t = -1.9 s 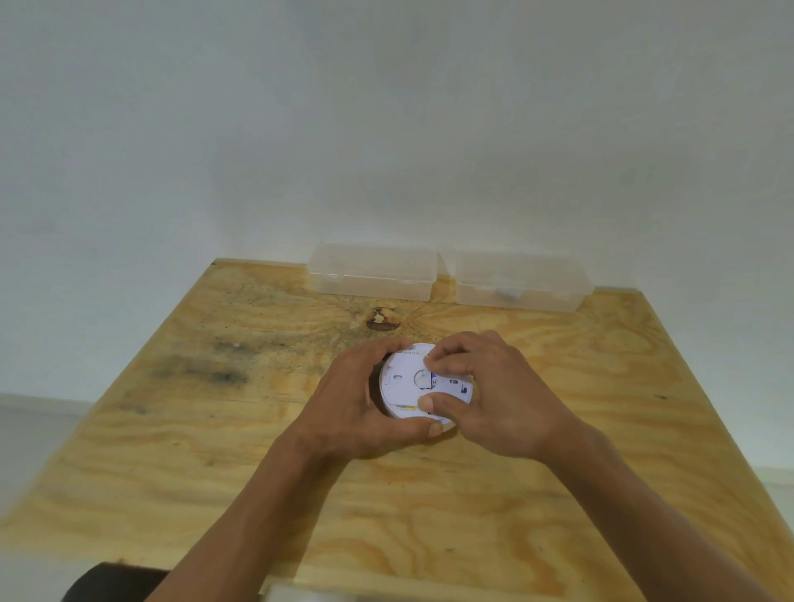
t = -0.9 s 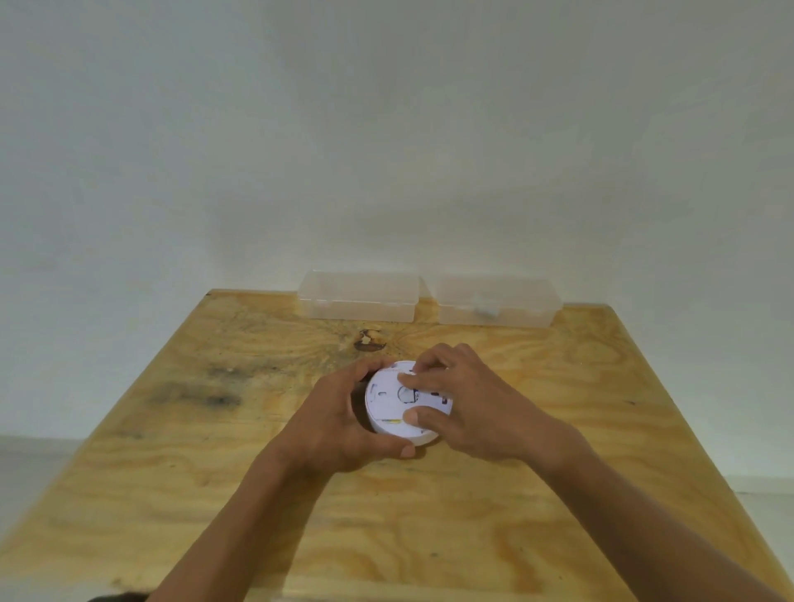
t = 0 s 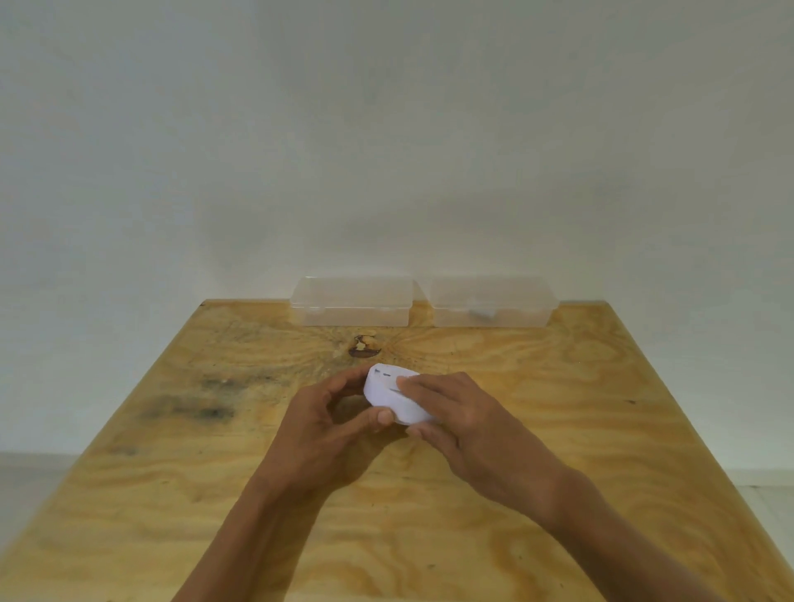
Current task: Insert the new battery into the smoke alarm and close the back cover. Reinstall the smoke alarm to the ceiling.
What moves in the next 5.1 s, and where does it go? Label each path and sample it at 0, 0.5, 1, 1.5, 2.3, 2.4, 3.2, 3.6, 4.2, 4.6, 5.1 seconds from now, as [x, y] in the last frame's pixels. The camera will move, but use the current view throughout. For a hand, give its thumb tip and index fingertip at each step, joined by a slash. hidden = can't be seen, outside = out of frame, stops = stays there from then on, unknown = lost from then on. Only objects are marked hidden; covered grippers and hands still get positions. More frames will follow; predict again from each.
round white smoke alarm: [402, 395] [393, 353] [389, 349] [401, 345] [417, 347] [417, 346] [417, 345] [414, 339] [419, 342] stops
left hand: [393, 412]/[393, 373] [358, 366]/[365, 341] [353, 352]/[359, 337] [366, 341]/[373, 330] [382, 344]/[386, 335] [382, 343]/[386, 334] [383, 341]/[386, 332] [379, 335]/[383, 329] [389, 349]/[387, 330] stops
right hand: [412, 424]/[399, 379] [435, 348]/[422, 329] [430, 347]/[425, 326] [440, 341]/[436, 324] [454, 344]/[449, 336] [455, 342]/[450, 334] [455, 340]/[449, 332] [450, 341]/[446, 323] [453, 350]/[450, 322] stops

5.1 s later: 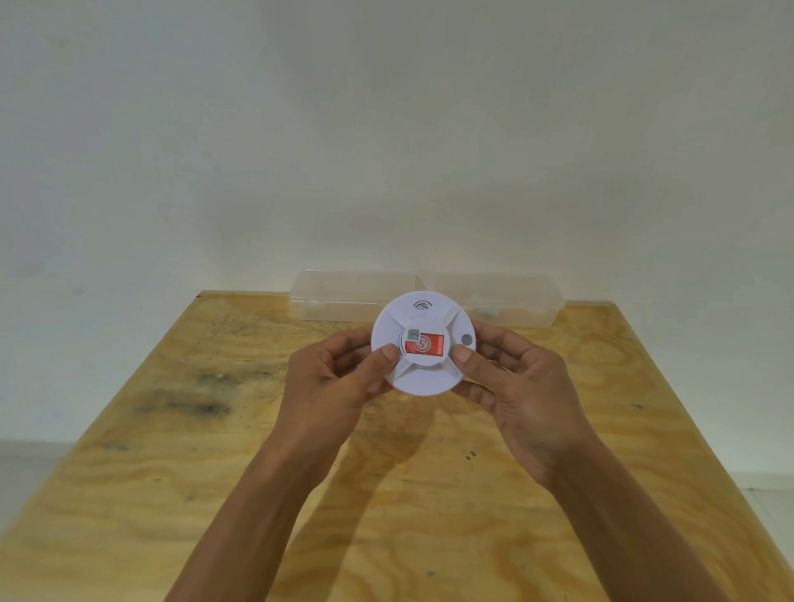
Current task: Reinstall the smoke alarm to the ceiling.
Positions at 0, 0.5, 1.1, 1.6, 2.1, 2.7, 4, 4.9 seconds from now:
round white smoke alarm: [423, 344] [426, 343] [458, 354] [433, 332] [424, 274] outside hidden hidden
left hand: [392, 351]/[389, 330] [395, 348]/[391, 330] [424, 360]/[417, 334] [399, 338]/[397, 319] [391, 284]/[390, 272] outside unknown
right hand: [459, 352]/[456, 324] [465, 354]/[460, 325] [499, 371]/[499, 332] [471, 344]/[476, 310] [463, 276]/[461, 257] outside unknown

